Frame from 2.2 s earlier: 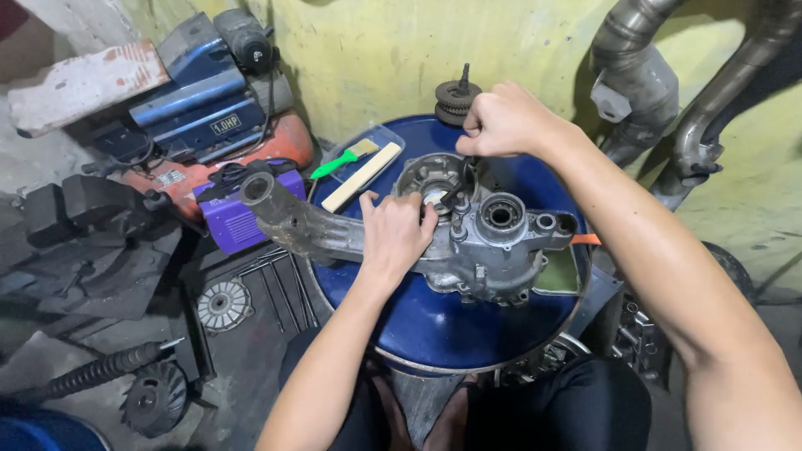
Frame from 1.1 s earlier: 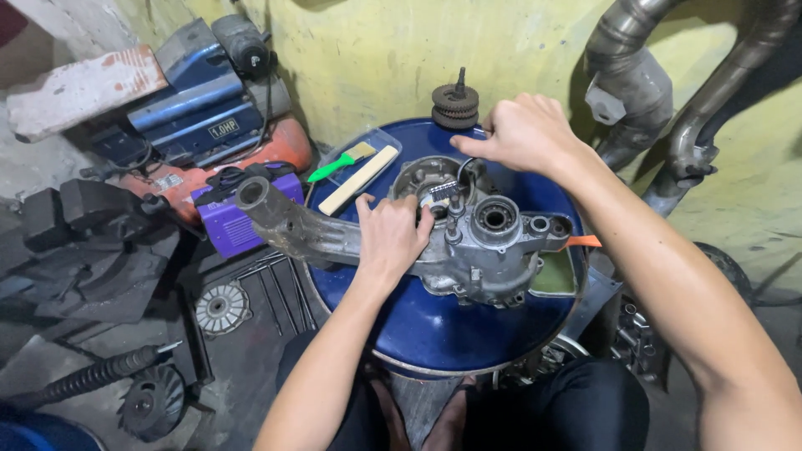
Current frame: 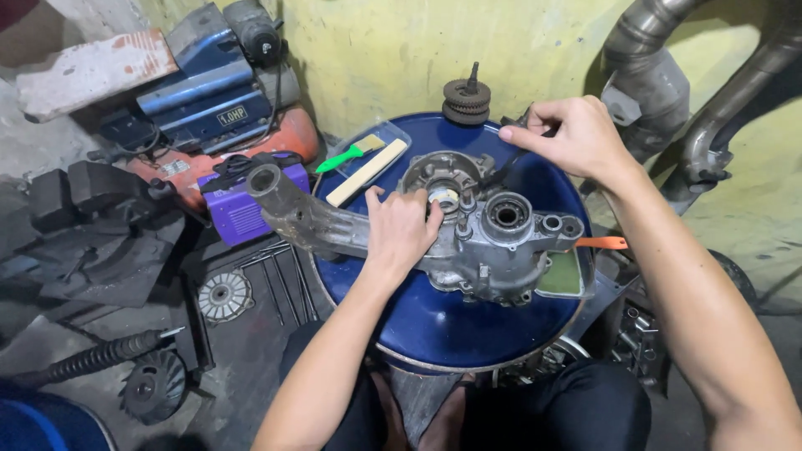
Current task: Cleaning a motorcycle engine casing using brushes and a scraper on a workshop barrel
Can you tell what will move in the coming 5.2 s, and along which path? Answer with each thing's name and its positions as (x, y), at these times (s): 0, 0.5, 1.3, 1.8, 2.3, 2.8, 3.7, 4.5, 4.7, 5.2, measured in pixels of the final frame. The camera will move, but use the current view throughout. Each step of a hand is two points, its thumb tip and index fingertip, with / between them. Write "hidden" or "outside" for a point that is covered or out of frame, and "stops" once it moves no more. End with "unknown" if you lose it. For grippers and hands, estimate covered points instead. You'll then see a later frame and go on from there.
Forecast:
black wire brush: (516, 158) (510, 166) (496, 186) (502, 177) (502, 179) (501, 186) (500, 178) stops
right hand: (505, 136)/(543, 141) (497, 176)/(515, 157) (501, 183)/(502, 171) (510, 174)/(508, 162) (511, 175)/(511, 163) (513, 187)/(507, 179) (510, 175)/(504, 171) (500, 177)/(497, 175) (507, 171)/(502, 166) (500, 175)/(496, 171)

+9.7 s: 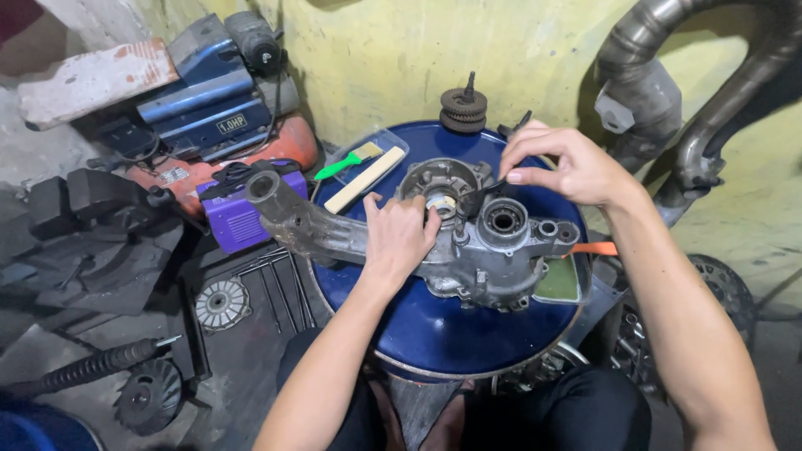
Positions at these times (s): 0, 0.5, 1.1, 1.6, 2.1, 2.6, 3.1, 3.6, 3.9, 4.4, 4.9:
black wire brush: (499, 183) (496, 179) (479, 174) (481, 173) (487, 173) (471, 182) (493, 178) (469, 178) (494, 173) (495, 206) (499, 203)
right hand: (505, 181)/(501, 178) (504, 178)/(500, 175) (480, 159)/(485, 164) (482, 161)/(481, 161) (491, 161)/(487, 163) (475, 169)/(472, 171) (498, 167)/(497, 166) (474, 165)/(471, 167) (498, 165)/(495, 163) (501, 211)/(505, 203) (507, 207)/(511, 205)

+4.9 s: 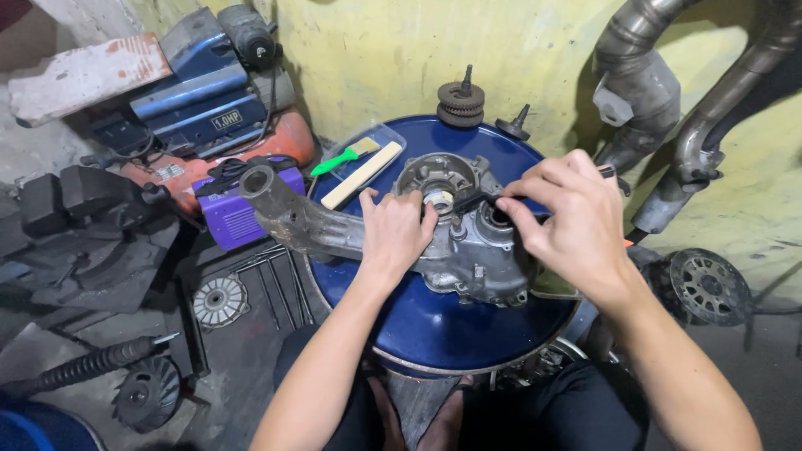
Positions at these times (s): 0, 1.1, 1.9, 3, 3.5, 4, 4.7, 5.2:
black wire brush: (495, 197) (511, 176) (485, 182) (498, 175) (501, 175) (514, 183) (564, 209) (560, 232)
right hand: (503, 200)/(508, 199) (518, 179)/(519, 172) (486, 183)/(484, 179) (497, 176)/(502, 170) (503, 176)/(509, 170) (523, 175)/(520, 173) (570, 198)/(593, 215) (605, 298)/(568, 239)

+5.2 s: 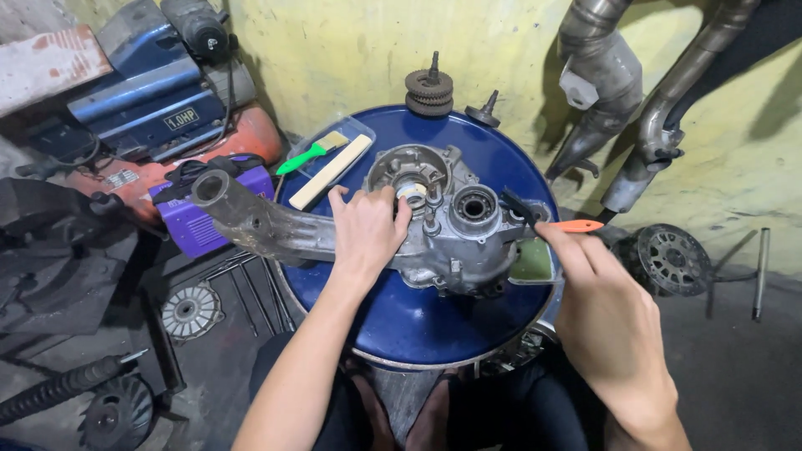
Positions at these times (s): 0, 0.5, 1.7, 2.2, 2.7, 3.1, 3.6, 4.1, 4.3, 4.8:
black wire brush: (534, 220) (544, 238) (504, 234) (504, 232) (498, 225) (497, 231) (502, 230) (505, 235) (503, 234) (517, 240)
right hand: (581, 285)/(542, 228) (550, 258)/(542, 247) (493, 266)/(493, 249) (512, 287)/(495, 252) (484, 260)/(483, 241) (485, 268)/(486, 247) (489, 267)/(489, 247) (496, 280)/(493, 255) (491, 281)/(489, 252) (504, 259)/(503, 237)

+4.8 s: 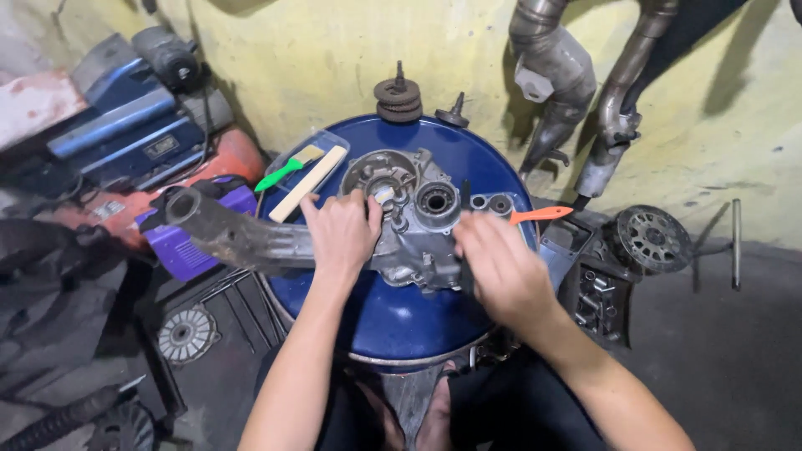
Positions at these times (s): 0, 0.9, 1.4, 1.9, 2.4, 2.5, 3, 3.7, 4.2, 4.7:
black wire brush: (465, 225) (485, 197) (468, 181) (452, 217) (454, 222) (456, 223) (460, 226) (456, 219) stops
right hand: (456, 245)/(452, 224) (476, 194)/(469, 188) (473, 172)/(464, 164) (440, 250)/(436, 231) (446, 257)/(435, 239) (448, 257)/(440, 240) (454, 269)/(439, 246) (442, 255)/(433, 238) (438, 260)/(430, 243) (435, 254)/(429, 239)

